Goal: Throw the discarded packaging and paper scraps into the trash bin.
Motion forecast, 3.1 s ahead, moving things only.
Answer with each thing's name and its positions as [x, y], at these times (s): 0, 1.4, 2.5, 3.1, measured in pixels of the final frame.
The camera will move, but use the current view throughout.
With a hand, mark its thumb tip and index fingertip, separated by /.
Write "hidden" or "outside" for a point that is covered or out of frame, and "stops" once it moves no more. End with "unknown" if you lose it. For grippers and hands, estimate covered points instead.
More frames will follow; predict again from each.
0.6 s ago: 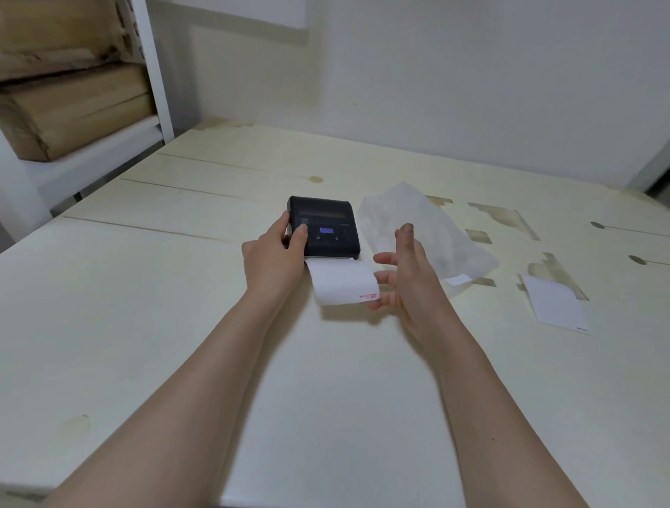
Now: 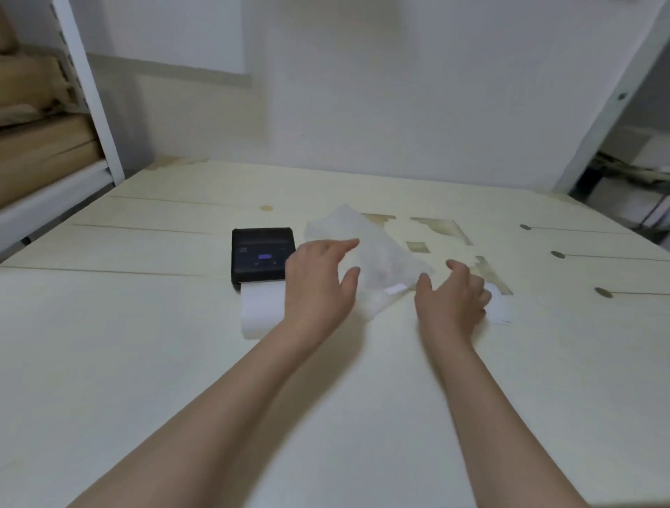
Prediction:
translucent white packaging bag: [368, 257] [404, 290] outside outside
small white paper scrap: [490, 304] [439, 312] outside hidden
left hand: [354, 267]/[354, 240] [407, 315]/[371, 260] outside outside
right hand: [426, 273]/[451, 262] [439, 327]/[462, 313] outside outside

